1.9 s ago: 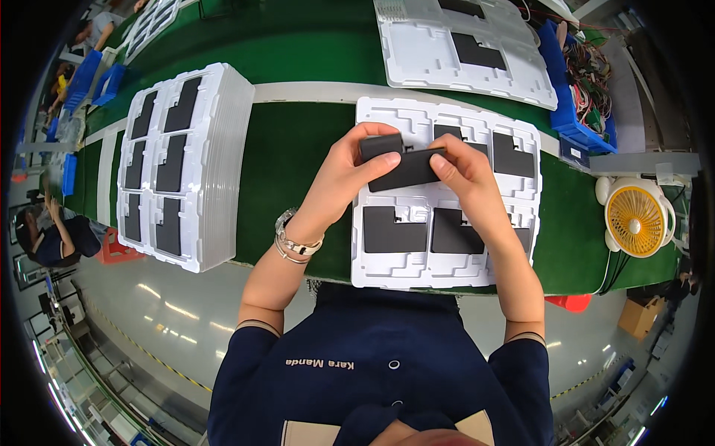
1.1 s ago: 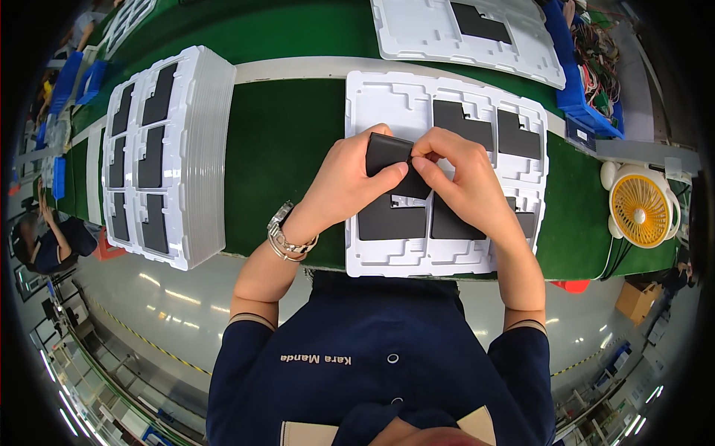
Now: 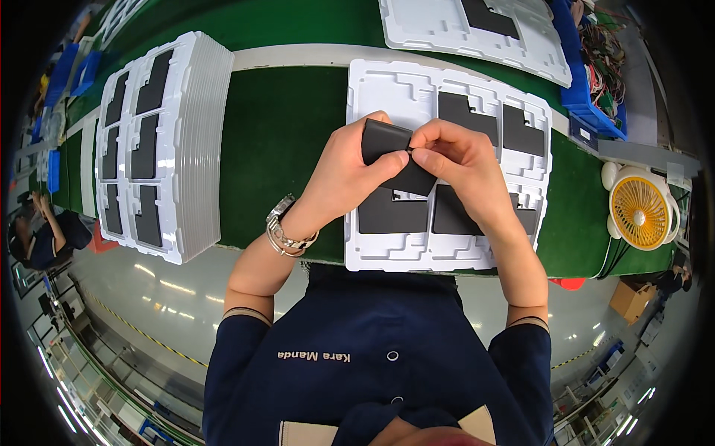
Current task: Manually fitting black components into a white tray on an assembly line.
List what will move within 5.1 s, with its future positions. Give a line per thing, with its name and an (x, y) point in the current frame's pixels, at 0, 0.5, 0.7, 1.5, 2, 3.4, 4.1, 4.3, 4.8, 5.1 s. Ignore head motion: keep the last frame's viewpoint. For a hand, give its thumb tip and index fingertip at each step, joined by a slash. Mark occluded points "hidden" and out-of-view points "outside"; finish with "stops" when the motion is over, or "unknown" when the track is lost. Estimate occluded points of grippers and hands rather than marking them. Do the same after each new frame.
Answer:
black L-shaped component: (395, 156) (397, 154) (395, 155) (391, 110) (392, 104) stops
black L-shaped component: (464, 116) (464, 116) (464, 116) (457, 119) (430, 153) (401, 150) (396, 151) (398, 152) (402, 149) (478, 110)
left hand: (404, 158)/(386, 154) (404, 156)/(385, 151) (403, 154)/(387, 151) (380, 108)/(365, 79) (428, 168)/(417, 136) (410, 156)/(395, 145) (405, 154)/(392, 147) (405, 153)/(392, 145) (395, 136)/(397, 124) (383, 129)/(379, 99)
right hand: (416, 155)/(414, 153) (414, 149)/(410, 150) (414, 149)/(410, 149) (464, 115)/(469, 98) (443, 136)/(449, 126) (423, 146)/(425, 144) (414, 148)/(412, 148) (417, 149)/(411, 148) (437, 144)/(436, 144) (504, 102)/(502, 102)

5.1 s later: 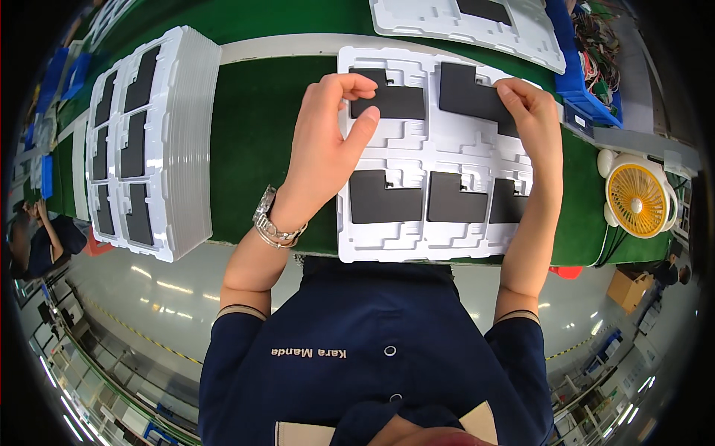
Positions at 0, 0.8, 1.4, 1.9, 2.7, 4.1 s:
black L-shaped component: (470, 95) (451, 100) stops
black L-shaped component: (507, 125) (511, 119) (408, 150) (394, 137) (392, 137) (426, 140)
left hand: (373, 115)/(368, 86) (381, 120)/(383, 87) (413, 161)/(405, 141) (404, 146)/(393, 126) (403, 145)/(388, 129) (395, 131)/(401, 124)
right hand: (497, 87)/(494, 88) (513, 113)/(519, 97) (422, 130)/(425, 119) (421, 136)/(421, 131) (416, 135)/(419, 135) (461, 144)/(460, 131)

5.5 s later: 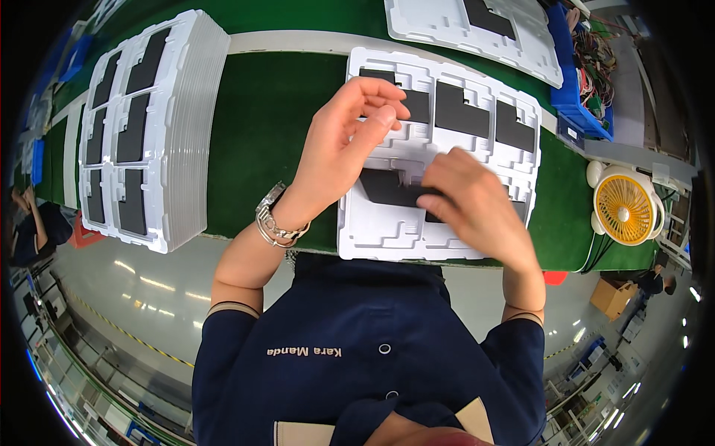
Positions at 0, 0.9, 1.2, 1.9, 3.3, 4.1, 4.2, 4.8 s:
black L-shaped component: (395, 191) (403, 146) (405, 148) (402, 148) (406, 150) (389, 201) stops
black L-shaped component: (438, 212) (438, 212) (438, 212) (438, 212) (438, 212) (438, 212) (446, 202) (418, 161)
left hand: (392, 112)/(402, 99) (413, 150)/(402, 130) (411, 155)/(396, 123) (407, 150)/(398, 145) (409, 143)/(406, 136) (389, 111)/(394, 90) (391, 113)/(396, 92) (429, 173)/(419, 154)
right hand: (427, 200)/(433, 184) (427, 146)/(430, 142) (428, 148)/(434, 148) (422, 147)/(422, 148) (425, 141)/(419, 135) (443, 190)/(442, 175) (455, 192)/(456, 175) (430, 143)/(434, 129)

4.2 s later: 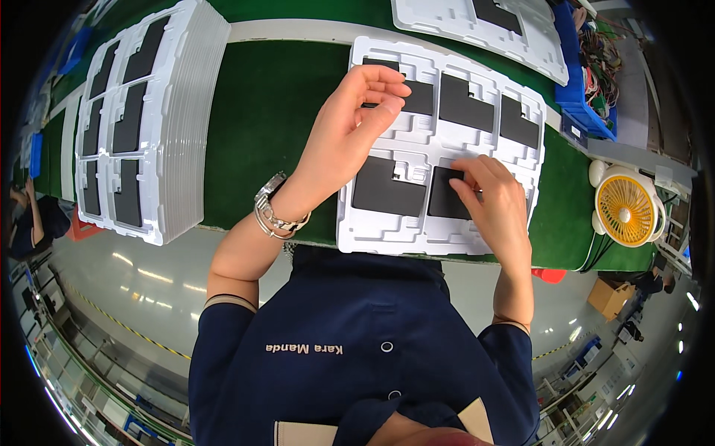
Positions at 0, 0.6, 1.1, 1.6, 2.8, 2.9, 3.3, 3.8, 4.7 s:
black L-shaped component: (449, 195) (421, 151) (405, 135) (407, 139) (402, 139) (404, 141) (414, 147) (454, 202) (455, 200)
black L-shaped component: (521, 205) (521, 205) (521, 205) (521, 205) (521, 205) (521, 205) hidden hidden (445, 162)
left hand: (394, 102)/(399, 82) (431, 165)/(422, 146) (417, 145)/(401, 129) (419, 150)/(404, 131) (409, 142)/(397, 135) (411, 140)/(401, 135) (410, 130)/(409, 123) (402, 118)/(406, 100) (437, 181)/(436, 150)
right hand: (457, 185)/(459, 168) (434, 134)/(438, 120) (429, 137)/(431, 130) (430, 139)/(434, 138) (422, 135)/(418, 135) (424, 135)/(419, 132) (448, 155)/(451, 149) (488, 198)/(485, 188) (461, 153)/(463, 134)

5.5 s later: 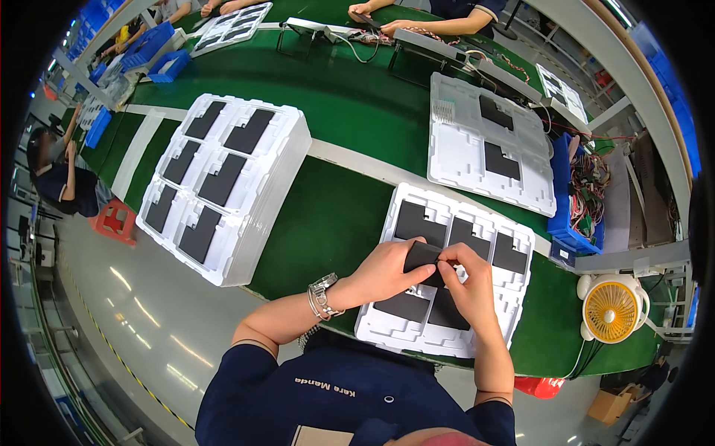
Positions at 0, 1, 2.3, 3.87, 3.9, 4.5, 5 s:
left hand: (434, 270)/(424, 263) (428, 269)/(419, 260) (426, 269)/(418, 262) (426, 264)/(420, 261) stops
right hand: (443, 265)/(447, 262) (440, 266)/(443, 267) (435, 267)/(438, 267) (435, 262)/(432, 263) stops

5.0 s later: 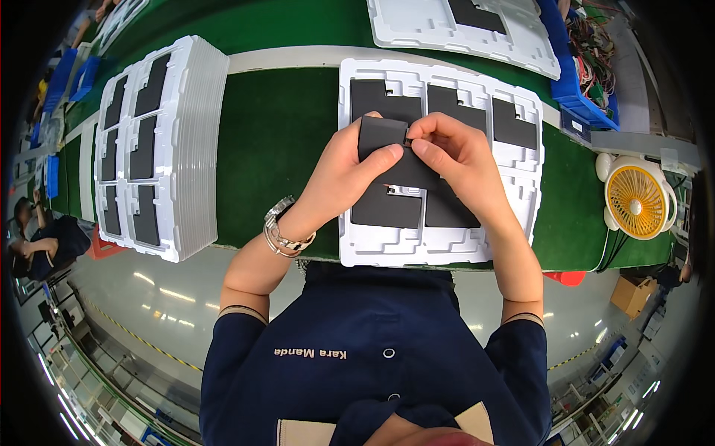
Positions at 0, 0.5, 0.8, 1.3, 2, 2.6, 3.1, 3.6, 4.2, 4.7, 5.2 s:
black L-shaped component: (382, 103) (382, 103) (382, 103) (382, 103) (382, 103) (382, 103) (382, 103) (384, 106) (256, 59) (87, 158) (97, 215)
black L-shaped component: (454, 107) (454, 107) (454, 107) (454, 107) (454, 107) (454, 107) (454, 107) (459, 114) (388, 38) (110, 82) (92, 163)
black L-shaped component: (513, 127) (513, 127) (513, 127) (513, 127) (513, 127) (513, 127) (513, 127) (520, 126) (509, 56) (147, 3) (91, 113)
black L-shaped component: (385, 209) (385, 209) (385, 209) (385, 209) (385, 209) (385, 209) (385, 209) (384, 208) (278, 222) (146, 211) (136, 215)
black L-shaped component: (450, 210) (450, 210) (450, 210) (450, 210) (450, 210) (450, 210) (450, 210) (453, 209) (403, 210) (177, 130) (134, 150)
black L-shaped component: (394, 153) (395, 155) (396, 156) (392, 157) (393, 155) (513, 206) (505, 208) (515, 212) (514, 204) (243, 33) (144, 86)
white six-slot plastic tray: (446, 165) (446, 165) (446, 165) (446, 165) (446, 165) (446, 165) (446, 165) (452, 165) (396, 130) (154, 104) (120, 155)
left hand: (398, 149)/(394, 145) (400, 155)/(390, 150) (402, 157)/(390, 153) (397, 153)/(386, 151) (396, 146)/(389, 145) (365, 226)/(364, 176) (357, 215)/(345, 164) (345, 191)/(332, 161) (243, 214)/(222, 159) (127, 250)/(113, 223) (130, 252)/(120, 235)
right hand: (415, 145)/(411, 143) (417, 148)/(417, 147) (415, 150)/(418, 152) (411, 147)/(409, 150) (419, 135)/(412, 137) (538, 199)/(531, 196) (523, 207)/(535, 194) (546, 207)/(548, 198) (571, 214)/(559, 175) (523, 188)/(498, 165) (481, 169)/(460, 159)

